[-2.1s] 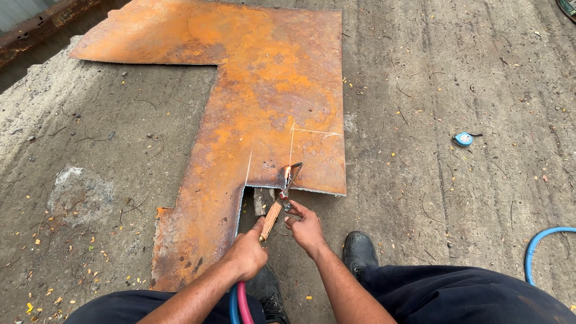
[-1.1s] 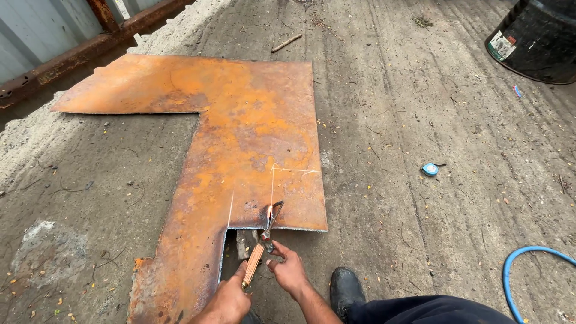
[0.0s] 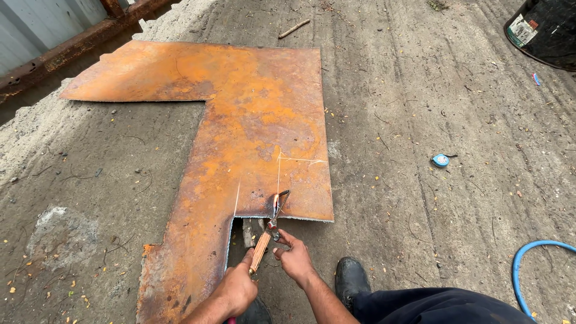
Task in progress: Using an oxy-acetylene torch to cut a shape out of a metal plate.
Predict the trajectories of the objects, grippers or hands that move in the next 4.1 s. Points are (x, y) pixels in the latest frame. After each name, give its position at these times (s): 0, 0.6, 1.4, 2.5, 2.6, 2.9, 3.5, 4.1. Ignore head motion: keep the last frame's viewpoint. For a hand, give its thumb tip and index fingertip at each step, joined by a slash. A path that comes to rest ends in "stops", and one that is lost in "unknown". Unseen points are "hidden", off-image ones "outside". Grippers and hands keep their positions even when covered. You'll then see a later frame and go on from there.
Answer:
oxy-acetylene cutting torch with copper handle: (267, 232) (268, 232) (271, 231) (267, 233) (269, 233) (268, 229) (266, 224) (259, 216)
left hand: (252, 284)/(248, 249) (256, 283)/(249, 249) (256, 283)/(251, 249) (252, 285)/(247, 249) (252, 285)/(247, 249) (251, 284)/(247, 247) (247, 280)/(248, 257) (240, 261)/(240, 230)
right hand: (276, 252)/(281, 229) (276, 252)/(282, 228) (305, 232)/(311, 219) (244, 269)/(248, 269) (246, 269)/(250, 268) (248, 273)/(252, 271) (225, 253)/(234, 243) (244, 245)/(244, 242)

